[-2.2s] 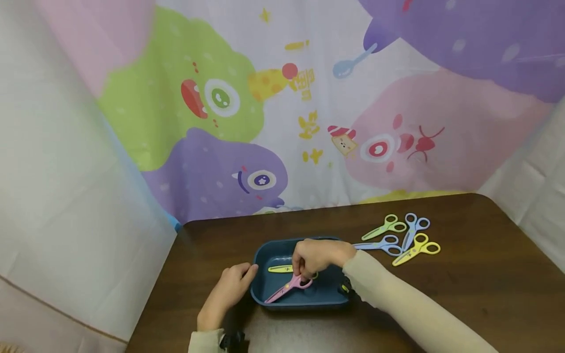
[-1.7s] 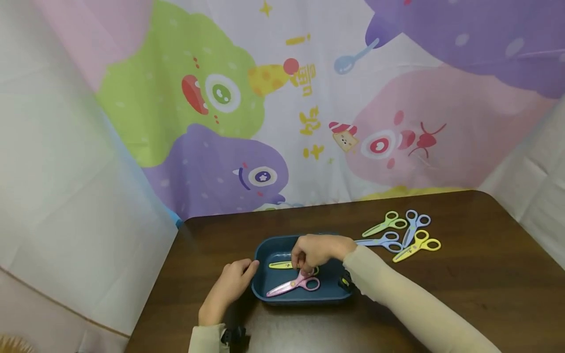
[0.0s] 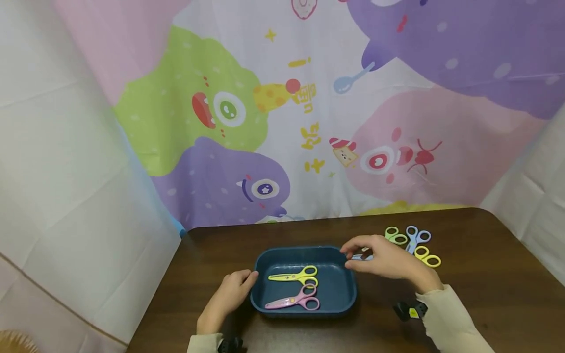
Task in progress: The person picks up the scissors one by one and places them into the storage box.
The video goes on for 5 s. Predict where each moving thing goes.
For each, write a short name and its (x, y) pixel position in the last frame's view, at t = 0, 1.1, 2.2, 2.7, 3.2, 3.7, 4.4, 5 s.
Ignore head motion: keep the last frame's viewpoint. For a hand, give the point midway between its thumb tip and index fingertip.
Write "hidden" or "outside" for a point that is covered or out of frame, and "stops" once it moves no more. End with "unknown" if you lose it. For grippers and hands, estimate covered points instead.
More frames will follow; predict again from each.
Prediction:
right hand: (338, 255) (359, 246) (358, 247) (361, 241) (365, 240) (371, 239) (381, 231) (382, 228)

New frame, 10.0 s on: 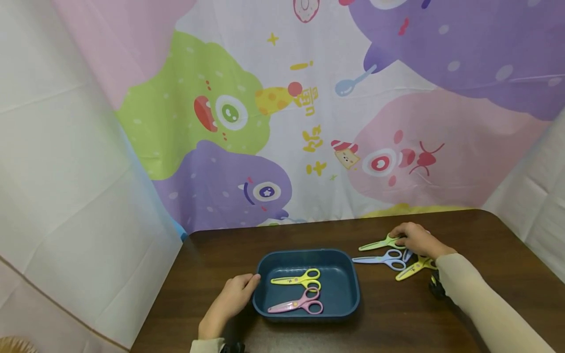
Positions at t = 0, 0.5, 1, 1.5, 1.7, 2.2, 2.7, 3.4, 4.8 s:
light green scissors: (386, 242) (385, 240) (382, 240) (378, 238) (377, 237) (372, 237) (367, 232) (358, 229) (334, 242)
right hand: (384, 237) (382, 236) (380, 235) (376, 233) (376, 232) (372, 230) (367, 226) (359, 223) (337, 234)

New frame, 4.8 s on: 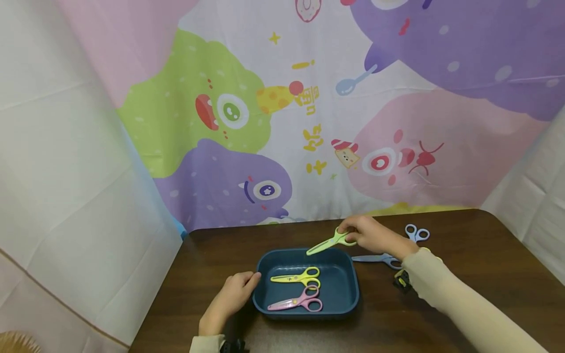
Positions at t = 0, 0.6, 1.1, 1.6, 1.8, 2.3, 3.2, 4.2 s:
light green scissors: (334, 240) (319, 247) (310, 257) (302, 265) (299, 268) (294, 275) (290, 282) (291, 286)
right hand: (336, 233) (322, 238) (312, 244) (305, 250) (302, 252) (295, 259) (288, 270) (289, 267)

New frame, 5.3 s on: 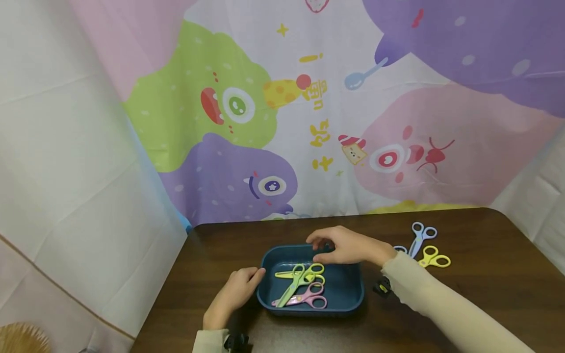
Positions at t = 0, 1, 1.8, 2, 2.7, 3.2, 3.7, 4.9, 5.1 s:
right hand: (306, 248) (327, 239) (343, 234) (349, 232) (369, 230) (376, 233) (386, 236) (388, 245) (387, 246)

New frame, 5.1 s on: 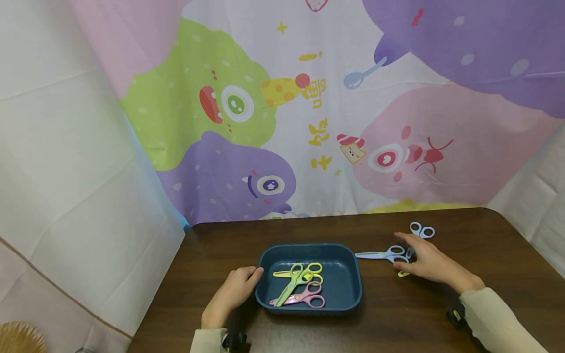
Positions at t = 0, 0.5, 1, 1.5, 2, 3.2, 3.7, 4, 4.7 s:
light blue scissors: (385, 255) (385, 255) (387, 254) (385, 254) (384, 255) (383, 252) (384, 240) (384, 232) (375, 230)
right hand: (385, 246) (386, 248) (385, 249) (386, 253) (383, 252) (381, 248) (382, 238) (382, 231) (374, 227)

